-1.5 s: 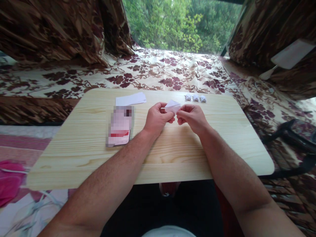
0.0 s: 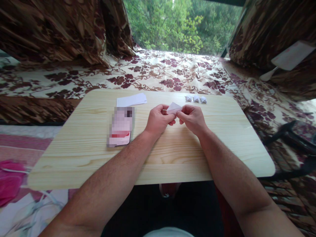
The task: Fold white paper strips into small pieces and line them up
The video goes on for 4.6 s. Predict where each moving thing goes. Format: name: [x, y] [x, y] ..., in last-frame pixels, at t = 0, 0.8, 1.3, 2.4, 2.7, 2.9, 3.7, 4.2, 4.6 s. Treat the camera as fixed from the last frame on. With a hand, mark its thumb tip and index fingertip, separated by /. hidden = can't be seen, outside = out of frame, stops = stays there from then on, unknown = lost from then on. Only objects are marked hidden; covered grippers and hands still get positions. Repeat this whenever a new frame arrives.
left hand: [178, 115]/[173, 110] [179, 117]/[175, 110] [179, 117]/[175, 110] [178, 118]/[176, 111] [180, 119]/[177, 112] [180, 119]/[177, 111] [176, 112]/[172, 116] [176, 115]/[172, 117] [178, 113]/[175, 113]

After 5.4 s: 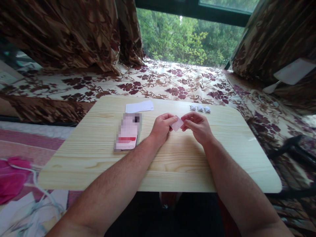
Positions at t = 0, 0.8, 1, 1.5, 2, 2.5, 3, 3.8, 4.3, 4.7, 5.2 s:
partly folded white paper strip: [177, 124] [176, 126] [176, 126] [179, 126] [181, 127] [181, 128] [182, 128] [183, 129] [183, 129] [182, 128] [181, 126]
left hand: [179, 119]/[176, 121] [181, 119]/[178, 121] [180, 119]/[179, 122] [181, 123]/[181, 122] [183, 124]/[180, 118] [183, 121]/[179, 122] [183, 122]/[179, 124] [184, 122]/[180, 124] [183, 122]/[180, 125] [181, 120]/[179, 124] [180, 119]/[178, 122]

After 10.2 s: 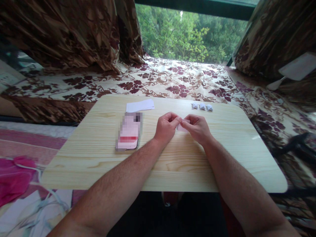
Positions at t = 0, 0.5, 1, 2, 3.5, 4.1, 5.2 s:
partly folded white paper strip: [181, 126] [181, 125] [180, 127] [183, 117] [180, 113] [179, 116] [178, 116]
right hand: [180, 122]/[184, 126] [181, 123]/[183, 125] [180, 125]/[184, 129] [186, 115]/[187, 113] [184, 118]/[187, 118] [186, 120]/[183, 121] [185, 116]/[186, 121]

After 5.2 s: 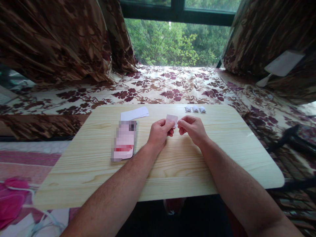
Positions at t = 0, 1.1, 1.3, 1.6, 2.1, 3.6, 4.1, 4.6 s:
partly folded white paper strip: [171, 121] [172, 121] [172, 121] [174, 121] [174, 122] [176, 120] [176, 120] [178, 122]
left hand: [176, 122]/[174, 126] [178, 125]/[174, 122] [178, 124]/[173, 121] [178, 125]/[172, 118] [179, 126]/[172, 119] [180, 128]/[177, 132] [180, 128]/[177, 133] [182, 131]/[181, 134]

